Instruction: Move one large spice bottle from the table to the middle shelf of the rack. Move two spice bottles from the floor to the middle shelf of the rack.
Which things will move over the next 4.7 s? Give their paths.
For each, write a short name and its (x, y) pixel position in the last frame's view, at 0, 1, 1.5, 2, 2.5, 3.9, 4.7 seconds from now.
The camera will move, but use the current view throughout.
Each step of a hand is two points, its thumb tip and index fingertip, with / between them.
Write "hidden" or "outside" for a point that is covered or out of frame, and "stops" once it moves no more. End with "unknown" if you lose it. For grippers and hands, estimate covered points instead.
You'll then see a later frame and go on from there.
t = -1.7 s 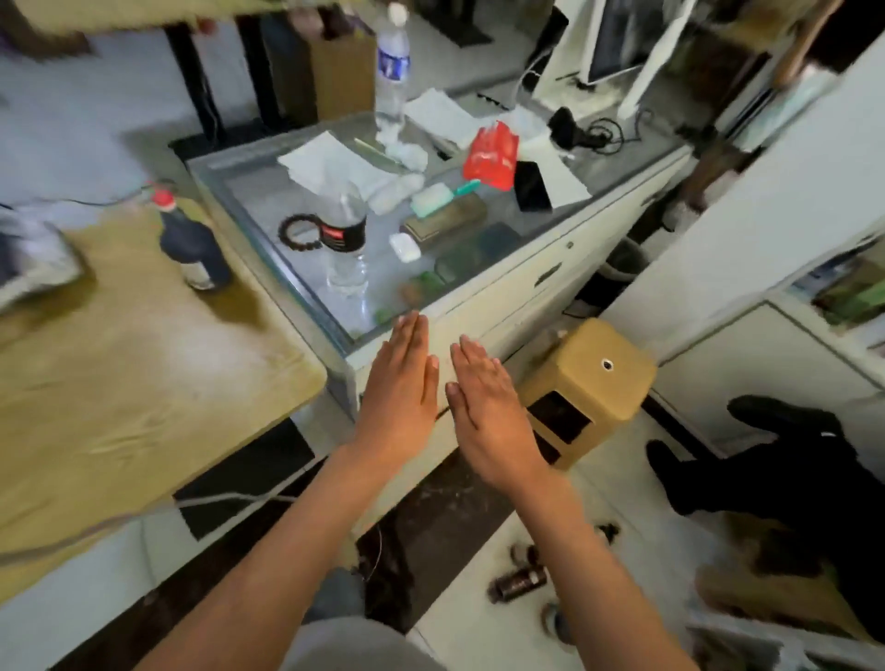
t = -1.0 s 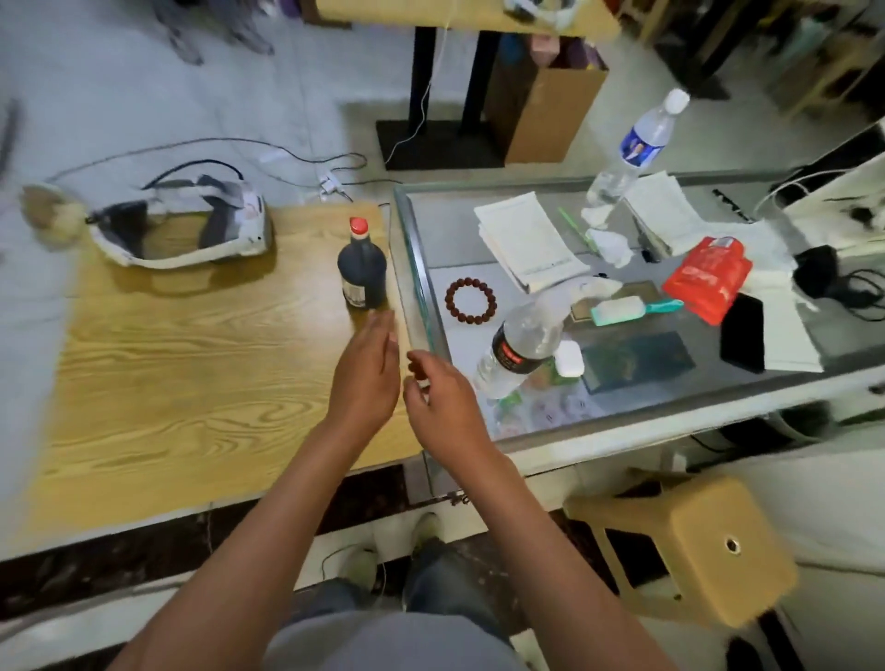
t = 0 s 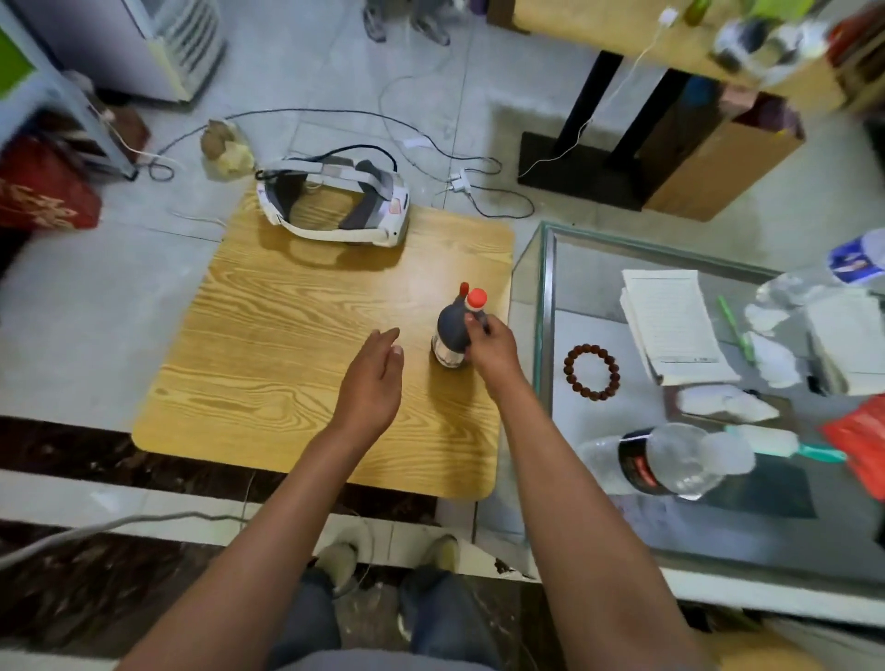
large dark vinegar jug with red cap: (456, 329) outside hidden hidden hidden hidden hidden
left hand: (397, 348)/(396, 328) outside unknown
right hand: (469, 315)/(463, 326) outside unknown

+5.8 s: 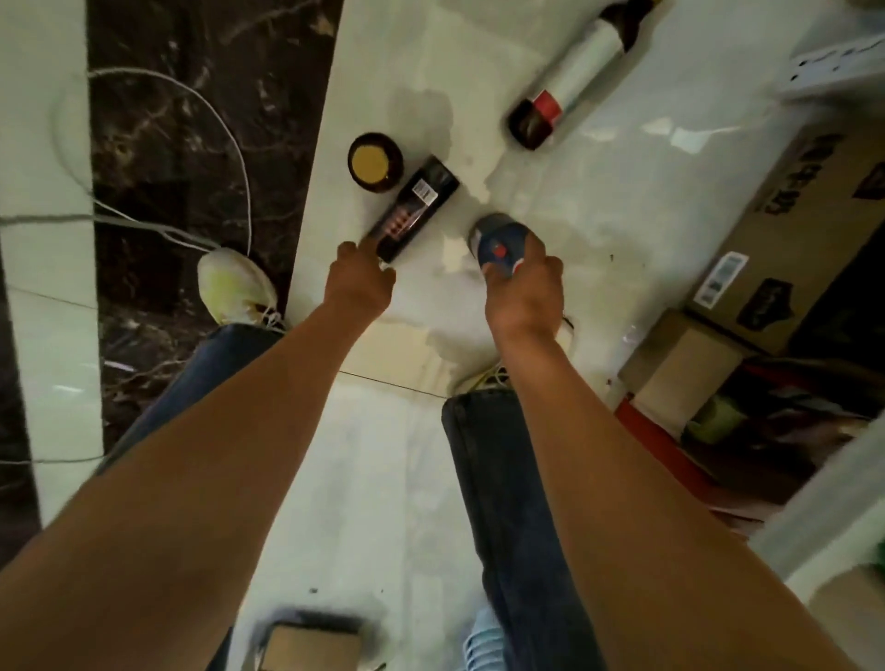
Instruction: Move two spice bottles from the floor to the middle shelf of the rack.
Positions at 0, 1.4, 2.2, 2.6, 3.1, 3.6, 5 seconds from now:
dark vinegar jug with red cap: (498, 245) (857, 655) hidden hidden hidden hidden hidden
slim dark sauce bottle with black cap and label: (412, 209) (733, 568) hidden hidden hidden hidden hidden
left hand: (390, 272)/(373, 245) (598, 644)/(581, 487) unknown
right hand: (491, 260)/(526, 236) outside/(875, 604) unknown

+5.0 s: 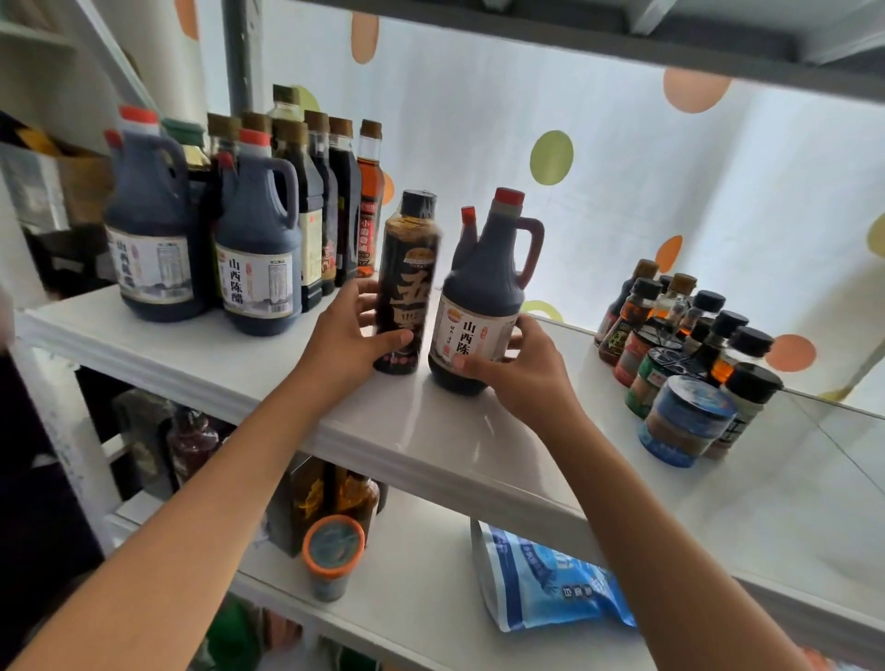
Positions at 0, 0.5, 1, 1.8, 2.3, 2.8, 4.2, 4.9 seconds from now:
dark vinegar jug with red cap: (480, 302) (442, 255) (416, 228) (405, 231) stops
slim dark sauce bottle with black cap and label: (407, 285) (375, 269) (368, 263) (377, 248) (376, 228) (367, 223) (366, 246) (366, 246)
left hand: (410, 334)/(386, 287) (379, 313)/(355, 271) (364, 306)/(340, 265) (370, 291)/(352, 257) (390, 281)/(346, 255) (382, 270)/(351, 255) (412, 461)/(399, 423) outside
right hand: (457, 357)/(498, 316) (419, 294)/(457, 276) (389, 264)/(423, 255) (429, 298)/(441, 289) (433, 314)/(434, 316) (430, 312)/(432, 314) (428, 438)/(430, 446) outside

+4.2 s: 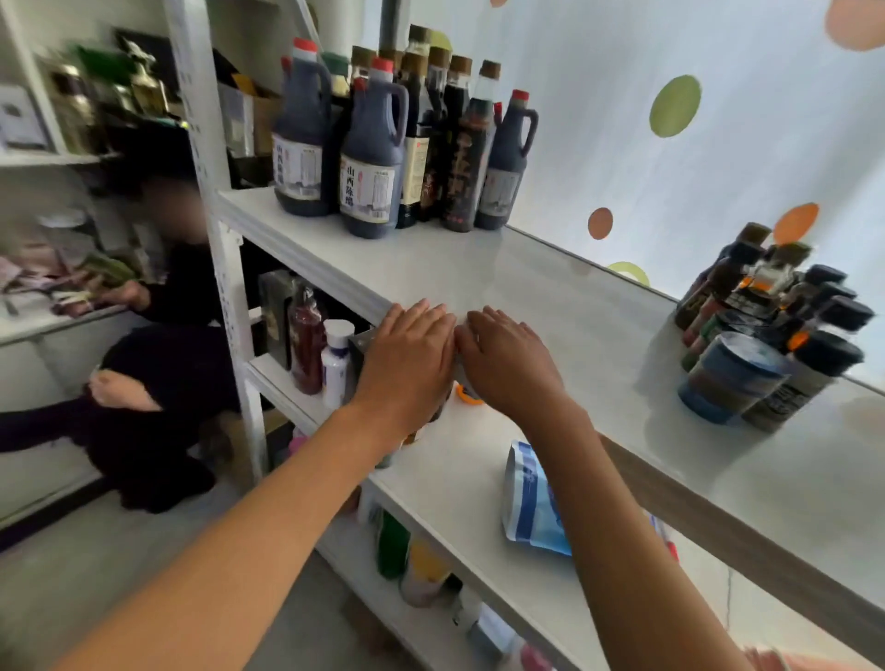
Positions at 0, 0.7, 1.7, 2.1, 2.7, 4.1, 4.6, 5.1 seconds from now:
soy sauce bottle with gold cap and white-red label: hidden hidden outside outside outside outside (265, 466) (476, 217)
soy sauce bottle with gold cap and white-red label: hidden hidden (134, 670) (134, 670) (169, 666) outside (377, 430) (549, 222)
left hand: (446, 341)/(446, 317) (76, 666)/(86, 588) outside outside outside (68, 629)/(72, 624) (322, 322)/(323, 326) (528, 93)/(541, 84)
right hand: (464, 328)/(468, 342) (157, 617)/(164, 548) outside outside outside outside (336, 530)/(371, 451) (492, 324)/(516, 264)

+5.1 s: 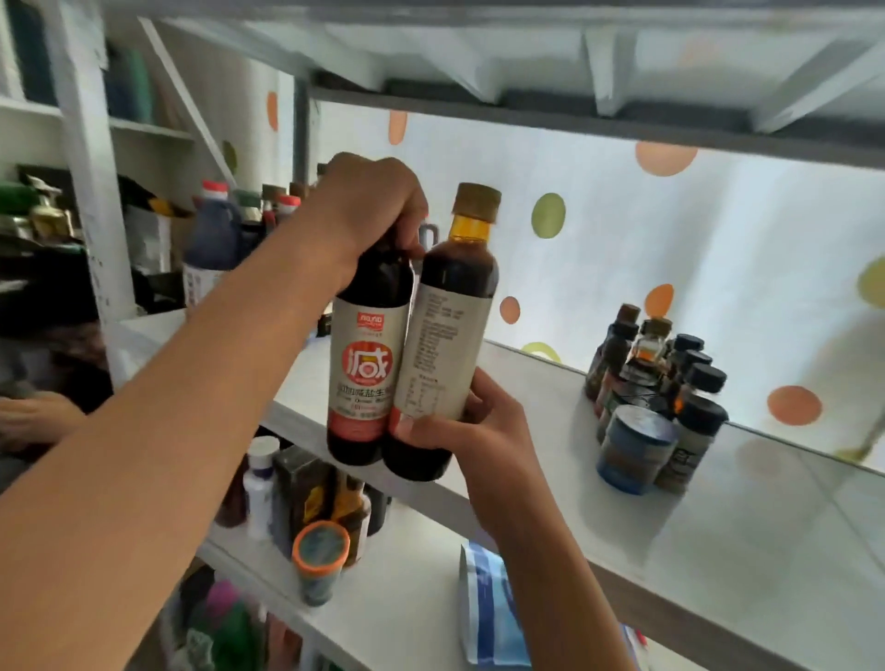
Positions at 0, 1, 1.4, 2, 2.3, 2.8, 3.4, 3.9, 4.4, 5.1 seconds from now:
soy sauce bottle with gold cap and white-red label: (366, 353) (398, 323) (391, 318) (393, 316) (393, 316) (384, 308) (365, 273) (361, 265) (360, 268) hidden
soy sauce bottle with gold cap and white-red label: (442, 339) (453, 333) (448, 334) (447, 331) (447, 330) (443, 326) (422, 298) (420, 297) (417, 297) (351, 277)
left hand: (404, 242)/(413, 236) (426, 368)/(382, 329) (412, 360)/(383, 328) (409, 383)/(379, 334) (408, 381)/(378, 336) (399, 372)/(365, 337) (378, 321)/(345, 305) (369, 313)/(345, 305) (352, 348)/(357, 344) (313, 359)/(314, 366)
right hand: (405, 438)/(422, 376) (418, 394)/(452, 346) (408, 391)/(457, 363) (416, 397)/(461, 369) (413, 400)/(454, 371) (411, 403)/(452, 364) (395, 363)/(428, 334) (394, 363)/(428, 328) (402, 365)/(424, 329) (332, 338)/(360, 313)

